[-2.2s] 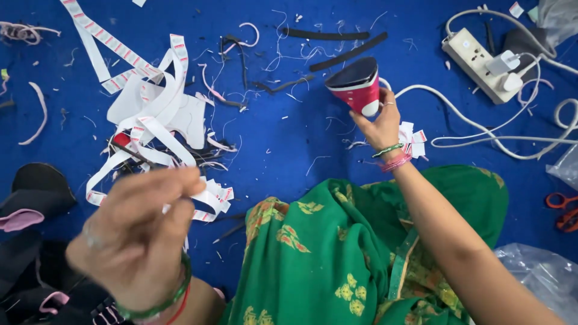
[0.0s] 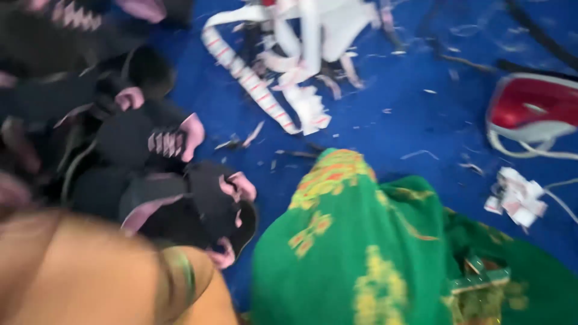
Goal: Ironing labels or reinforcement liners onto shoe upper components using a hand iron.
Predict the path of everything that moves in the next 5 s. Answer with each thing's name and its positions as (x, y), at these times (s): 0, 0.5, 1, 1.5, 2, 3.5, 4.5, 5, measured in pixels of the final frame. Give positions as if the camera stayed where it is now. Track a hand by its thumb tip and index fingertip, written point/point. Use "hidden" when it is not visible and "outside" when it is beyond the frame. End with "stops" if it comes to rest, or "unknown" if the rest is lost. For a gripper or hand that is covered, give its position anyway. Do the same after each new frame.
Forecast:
dark shoe upper with pink lining: (146, 137) (146, 137) (213, 32) (424, 140) (423, 138) (458, 153) (449, 127) (435, 126)
left hand: (59, 173)/(30, 125) (162, 137)/(114, 148) (237, 57)/(237, 32) (383, 152)/(393, 154) (298, 114)/(310, 104) (396, 179)/(420, 119) (313, 124)/(322, 115) (322, 114)/(320, 112)

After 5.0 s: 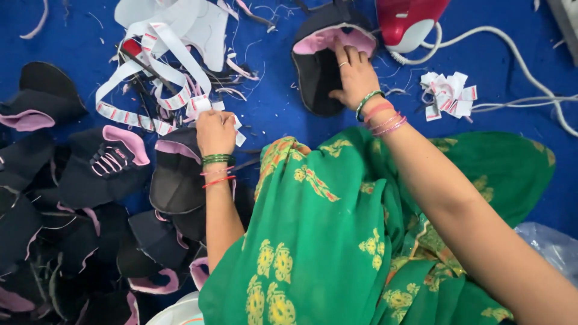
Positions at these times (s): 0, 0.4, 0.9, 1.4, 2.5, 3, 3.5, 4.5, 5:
red and white hand iron: (409, 22) (409, 22) (409, 22) (409, 22) (429, 14) (374, 77) (376, 75) (375, 88) (364, 68)
small white label: hidden (332, 52) (339, 40) hidden (339, 44) (329, 44) (332, 46) (315, 53) (315, 53)
left hand: (229, 109)/(227, 107) (323, 56)/(324, 50) (333, 45)/(325, 40) (322, 73)/(329, 48) (323, 74)/(333, 41) (321, 73)/(332, 41) (325, 73)/(329, 40) (312, 84)/(302, 44) (311, 87)/(302, 46)
right hand: (333, 96)/(335, 43) (340, 95)/(336, 50) (339, 99)/(342, 46) (337, 101)/(339, 49) (405, 46)/(437, 34) (362, 80)/(375, 45) (360, 64)/(369, 39) (353, 81)/(352, 54) (332, 69)/(333, 41)

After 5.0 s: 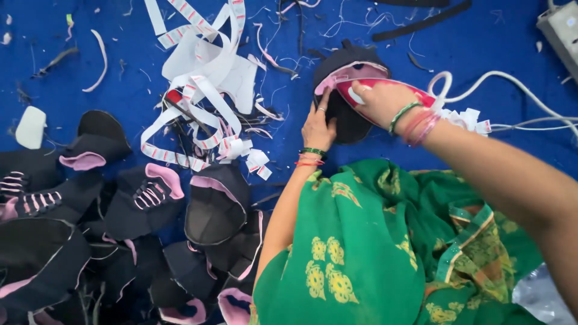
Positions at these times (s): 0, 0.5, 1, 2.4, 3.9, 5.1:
red and white hand iron: (379, 99) (382, 104) (369, 103) (446, 39) (457, 39) (457, 39)
dark shoe upper with pink lining: (348, 90) (336, 106) (346, 101) hidden hidden hidden
dark shoe upper with pink lining: (217, 203) (217, 203) (217, 203) (235, 184) (340, 105) (363, 102)
small white label: hidden hidden hidden hidden (177, 191) (365, 91)
left hand: (332, 119)/(324, 85) (320, 123)/(314, 93) (327, 126)/(326, 92) (209, 163)/(204, 154) (187, 189)/(184, 183) (360, 87)/(362, 79)
right hand: (351, 102)/(350, 79) (357, 99)/(362, 88) (350, 100)/(354, 79) (460, 42)/(463, 33) (337, 145)/(327, 135) (377, 124)/(370, 90)

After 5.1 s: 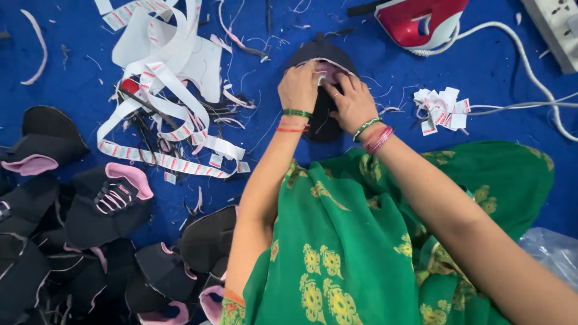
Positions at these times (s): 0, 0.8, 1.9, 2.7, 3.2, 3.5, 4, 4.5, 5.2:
red and white hand iron: (421, 22) (421, 22) (367, 73) (363, 95) (360, 95) (363, 88) (340, 86) (360, 82) (398, 23)
dark shoe upper with pink lining: (322, 88) (323, 77) (324, 72) (322, 74) (326, 83) (325, 77) (320, 78) (322, 76) hidden
small white label: (321, 78) (322, 63) (322, 61) (320, 65) hidden hidden hidden hidden hidden
left hand: (315, 74)/(316, 65) (313, 92)/(319, 66) (325, 101)/(320, 64) (308, 99)/(302, 76) (307, 101)/(296, 66) (312, 99)/(294, 62) (311, 99)/(295, 61) (306, 96)/(317, 66) outside
right hand: (335, 114)/(325, 77) (342, 104)/(329, 70) (341, 80)/(347, 47) (345, 95)/(345, 67) (335, 96)/(339, 67) (335, 96)/(336, 70) (323, 79)/(333, 49) (340, 75)/(345, 57) (396, 47)/(418, 18)

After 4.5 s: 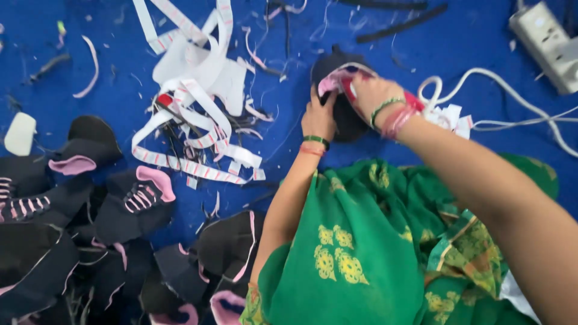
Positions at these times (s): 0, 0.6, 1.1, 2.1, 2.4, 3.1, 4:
red and white hand iron: (375, 99) (406, 49) (429, 70) (417, 49) stops
dark shoe upper with pink lining: (134, 204) (134, 204) (199, 174) (330, 115) (329, 113) (331, 117) (314, 110)
long white printed label strip: (185, 117) (185, 117) (185, 117) (185, 117) (186, 132) (192, 119) (192, 119)
left hand: (327, 113)/(337, 87) (262, 14)/outside unknown
right hand: (357, 93)/(361, 78) (405, 68)/(424, 44) (416, 52)/(418, 36) (347, 134)/(351, 112) (331, 135)/(323, 106) (334, 142)/(328, 110) (327, 135)/(324, 104)

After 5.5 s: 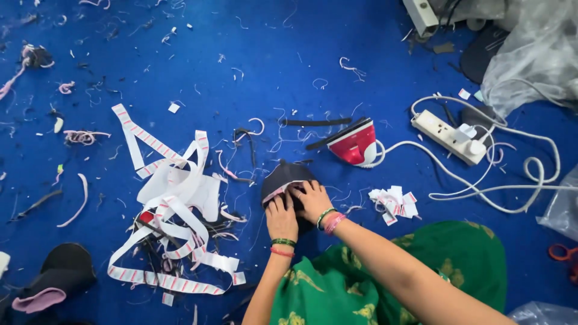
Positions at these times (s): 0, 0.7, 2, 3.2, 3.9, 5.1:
red and white hand iron: (356, 144) (356, 144) (314, 189) (317, 206) (308, 200) (368, 136)
left hand: (290, 207)/(285, 189) (287, 212)/(285, 186) (290, 210)/(286, 188) (285, 212)/(272, 189) (282, 209)/(270, 187) (245, 207)/(232, 190)
right hand: (298, 212)/(290, 188) (354, 168)/(377, 156) (299, 189)/(301, 172) (297, 205)/(295, 190) (294, 197)/(294, 182) (367, 149)/(365, 142)

